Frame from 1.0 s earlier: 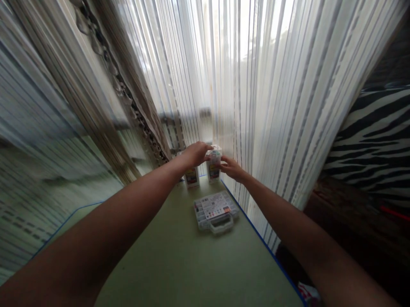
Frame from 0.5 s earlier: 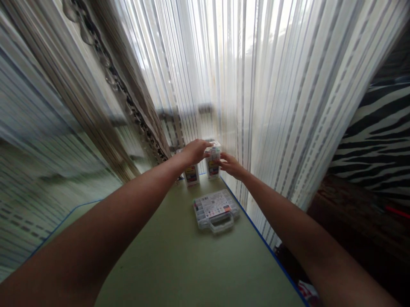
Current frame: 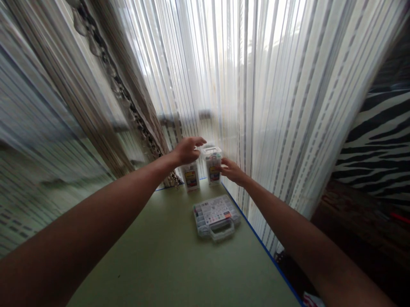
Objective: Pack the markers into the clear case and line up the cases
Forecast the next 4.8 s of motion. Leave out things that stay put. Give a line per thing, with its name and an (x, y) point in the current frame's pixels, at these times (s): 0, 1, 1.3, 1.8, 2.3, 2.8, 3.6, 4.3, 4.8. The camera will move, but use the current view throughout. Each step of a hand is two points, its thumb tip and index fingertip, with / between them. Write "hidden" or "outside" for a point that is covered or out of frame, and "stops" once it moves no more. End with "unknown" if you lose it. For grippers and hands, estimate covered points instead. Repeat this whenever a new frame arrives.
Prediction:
flat clear case with handle: (216, 216) (216, 216) (216, 216) (216, 216) (216, 216) (216, 216) (218, 217) (213, 201) (209, 189)
left hand: (196, 151)/(206, 144) (198, 163)/(200, 152) (207, 165)/(210, 156) (179, 189)/(176, 184) (190, 183)/(190, 180) (190, 183)/(191, 179) (210, 246)/(205, 207) (202, 211)/(197, 199) (199, 201)/(197, 191)
right hand: (215, 167)/(214, 163) (215, 171)/(214, 164) (214, 171)/(213, 163) (218, 178)/(217, 172) (192, 186)/(190, 179) (192, 185)/(189, 178) (229, 238)/(223, 201) (225, 206)/(223, 190) (220, 192)/(221, 184)

